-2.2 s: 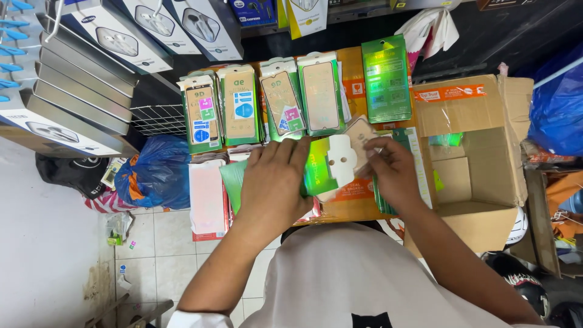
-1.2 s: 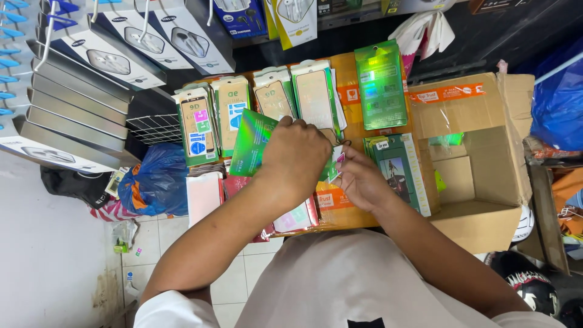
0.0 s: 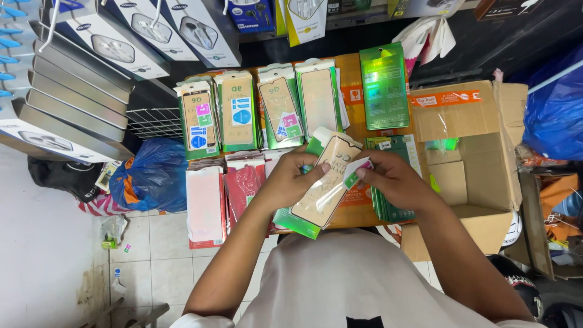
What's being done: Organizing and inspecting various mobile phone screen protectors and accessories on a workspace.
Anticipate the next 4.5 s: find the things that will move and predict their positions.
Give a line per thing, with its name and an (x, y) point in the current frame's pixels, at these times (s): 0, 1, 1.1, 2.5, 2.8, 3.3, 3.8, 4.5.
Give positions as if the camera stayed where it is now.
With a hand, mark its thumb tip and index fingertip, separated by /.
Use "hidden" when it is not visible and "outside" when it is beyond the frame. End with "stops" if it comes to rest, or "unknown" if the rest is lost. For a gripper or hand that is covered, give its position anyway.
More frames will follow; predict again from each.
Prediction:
shiny green protector sleeve: (306, 186) (307, 206) (307, 206) (310, 208) (313, 208) (317, 203) (321, 195) (328, 192)
black-rimmed 9D screen protector: (327, 180) (324, 208) (324, 209) (328, 214) (330, 211) (335, 208) (339, 197) (343, 193)
blue and white sticker sheet: (355, 169) (378, 174) (379, 175) (359, 190) (355, 189) (355, 190) (352, 178) (355, 174)
pink and green wipe packet: (359, 174) (405, 165) (406, 169) hidden (385, 174) (386, 172) (406, 179) (374, 178)
left hand: (328, 168)/(330, 172) (325, 196)/(328, 197) (325, 197)/(328, 198) (332, 203)/(335, 202) (333, 201)/(332, 203) (338, 196)/(342, 196) (340, 189)/(340, 187) (345, 190)/(340, 187)
right hand: (360, 173)/(352, 167) (406, 166)/(394, 168) (404, 167)/(393, 172) (393, 189)/(369, 190) (391, 193)/(362, 190) (390, 193)/(362, 188) (403, 173)/(408, 155) (363, 174)/(376, 159)

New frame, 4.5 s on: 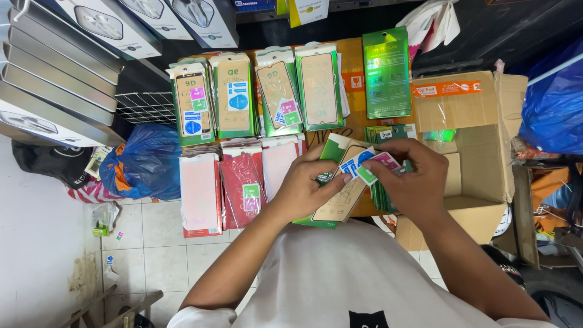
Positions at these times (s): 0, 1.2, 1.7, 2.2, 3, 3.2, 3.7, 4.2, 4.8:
shiny green protector sleeve: (330, 182) (327, 186) (328, 185) (328, 178) (326, 156) (321, 151) (307, 151) (313, 152) (327, 158)
black-rimmed 9D screen protector: (345, 183) (346, 187) (347, 186) (346, 177) (334, 167) (332, 164) (323, 166) (338, 151) (327, 156)
blue and white sticker sheet: (358, 164) (373, 151) (373, 156) (367, 165) (349, 162) (346, 160) (333, 166) (333, 177) (337, 190)
pink and green wipe packet: (378, 168) (385, 145) (384, 145) (363, 157) (350, 156) (348, 155) (340, 160) (342, 174) (344, 180)
left hand: (348, 180)/(342, 177) (340, 180)/(339, 177) (341, 179)/(342, 173) (343, 174)/(342, 169) (327, 168)/(325, 154) (315, 164)/(316, 156) (302, 168)/(299, 157) (315, 150)/(313, 147) (327, 159)/(286, 119)
right hand: (367, 164)/(380, 148) (380, 139)/(388, 131) (371, 142)/(376, 133) (372, 152)/(363, 132) (359, 151)/(366, 143) (355, 150)/(365, 147) (341, 164)/(346, 160) (357, 160)/(371, 137) (345, 166)/(349, 153)

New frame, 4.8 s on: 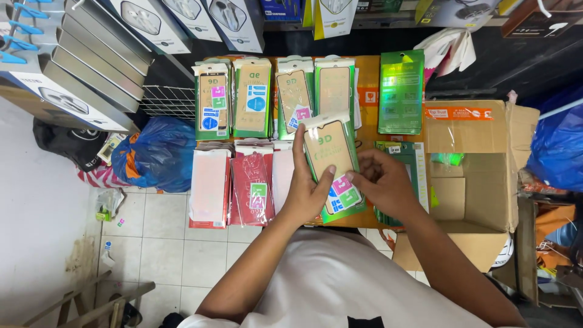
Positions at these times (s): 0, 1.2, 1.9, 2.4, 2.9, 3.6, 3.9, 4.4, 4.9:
shiny green protector sleeve: (332, 169) (290, 98) (291, 92) stops
black-rimmed 9D screen protector: (332, 167) (290, 96) stops
blue and white sticker sheet: (339, 200) (297, 118) (293, 124) stops
pink and green wipe packet: (346, 191) (303, 114) (299, 118) stops
dark teal protector sleeve: (404, 180) (404, 180) (404, 180) (404, 180) (412, 171) (324, 165) (297, 160) (301, 161) (292, 170)
plain tan 9D screen protector: hidden hidden hidden hidden hidden hidden hidden (307, 166) (299, 179)
left hand: (333, 168)/(299, 126) (259, 203)/(262, 187) (261, 201)/(264, 185) (319, 207)/(327, 192) (345, 207)/(350, 193) (332, 194)/(315, 139) (310, 181)/(296, 133) (311, 184)/(296, 139) (309, 176)/(278, 152)
right hand: (349, 177)/(354, 166) (306, 101)/(314, 87) (303, 103)/(311, 97) (405, 180)/(437, 155) (397, 188)/(429, 165) (330, 207)/(332, 161) (319, 191)/(329, 140) (334, 176)/(337, 168) (300, 190)/(306, 172)

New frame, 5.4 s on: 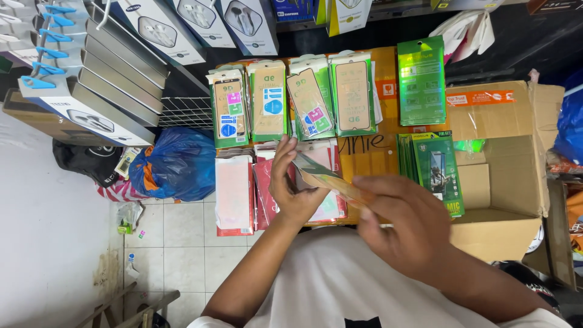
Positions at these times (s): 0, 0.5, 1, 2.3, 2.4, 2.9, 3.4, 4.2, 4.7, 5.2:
dark teal protector sleeve: (314, 169) (327, 168) (302, 147) (304, 113) (298, 120) (320, 127) (318, 129) (310, 148) (349, 142) (329, 121)
plain tan 9D screen protector: (344, 189) (458, 154) hidden hidden hidden (314, 179) (315, 182) (352, 165) (353, 176) (370, 178)
pink and green wipe packet: hidden hidden hidden (346, 172) (349, 172) (356, 167) (356, 170) (384, 163) (395, 158) (404, 167)
left hand: (340, 176)/(294, 152) (341, 174)/(299, 143) (360, 160)/(346, 138) (347, 148)/(347, 130) (343, 147)/(345, 130) (330, 122)/(352, 94) (309, 119)/(323, 111) (327, 155)/(330, 99) (338, 199)/(340, 121) (323, 149)/(340, 138)
right hand: (360, 204)/(370, 201) (538, 176)/(533, 169) (364, 161)/(345, 158) (346, 161)/(338, 152) (346, 162)/(338, 150) (353, 155)/(345, 149) (354, 157)/(346, 155) (381, 151)/(376, 150) (388, 152)/(386, 146) (395, 161)/(400, 150)

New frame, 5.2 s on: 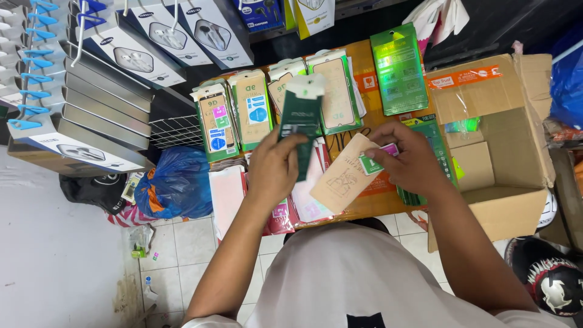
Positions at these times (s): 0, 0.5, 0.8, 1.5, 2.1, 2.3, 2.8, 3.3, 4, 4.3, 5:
dark teal protector sleeve: (301, 123) (341, 146) (338, 153) (330, 147) (335, 135) (334, 136) (324, 135) (322, 135) (321, 133) (324, 153) (320, 166)
plain tan 9D screen protector: (347, 173) (340, 186) (341, 192) (338, 185) (336, 173) (336, 171) (335, 167) (339, 166) (338, 172) (351, 164) (322, 161)
pink and green wipe packet: (379, 159) (389, 143) (377, 139) (354, 147) (353, 157) (351, 159) (348, 158) (347, 157) (345, 172) (354, 162) (326, 155)
left hand: (294, 151)/(308, 139) (341, 168)/(343, 169) (344, 175)/(346, 175) (338, 171)/(341, 168) (335, 164)/(336, 158) (335, 166)/(333, 155) (334, 164)/(328, 156) (335, 165)/(329, 156) (331, 168)/(326, 156) (315, 167)/(310, 133) (317, 169)/(296, 139)
right hand: (369, 154)/(372, 142) (382, 133)/(384, 129) (367, 130)/(373, 128) (365, 145)/(355, 124) (365, 148)/(366, 133) (369, 153)/(367, 148) (366, 152)/(374, 131) (363, 158)/(365, 149) (362, 163)/(362, 153) (369, 143)/(374, 124) (341, 171)/(346, 161)

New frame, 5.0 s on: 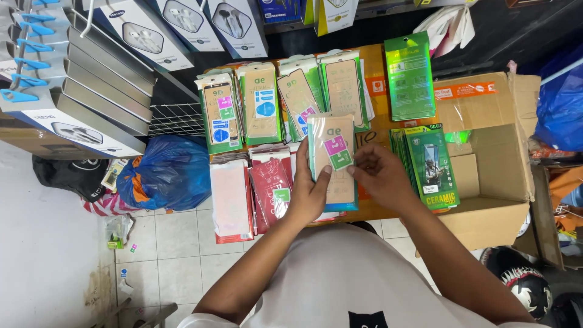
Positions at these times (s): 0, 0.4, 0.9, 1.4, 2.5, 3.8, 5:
dark teal protector sleeve: (331, 164) (339, 137) (300, 100) stops
plain tan 9D screen protector: (333, 159) (339, 133) (300, 99) stops
pink and green wipe packet: (338, 153) (343, 126) (300, 92) stops
green sleeve with yellow Ceramic lettering: (431, 168) (431, 168) (431, 168) (431, 168) (421, 161) (326, 170) (335, 182)
left hand: (328, 167)/(309, 135) (323, 172)/(296, 142) (301, 192)/(297, 180) (303, 195)/(300, 181) (354, 200)/(356, 187) (336, 195)/(318, 148) (339, 185)/(313, 161)
right hand: (351, 170)/(356, 161) (357, 141)/(360, 131) (312, 100)/(314, 92) (308, 98)/(310, 88) (408, 177)/(437, 156) (353, 202)/(364, 156) (340, 193)/(341, 183)

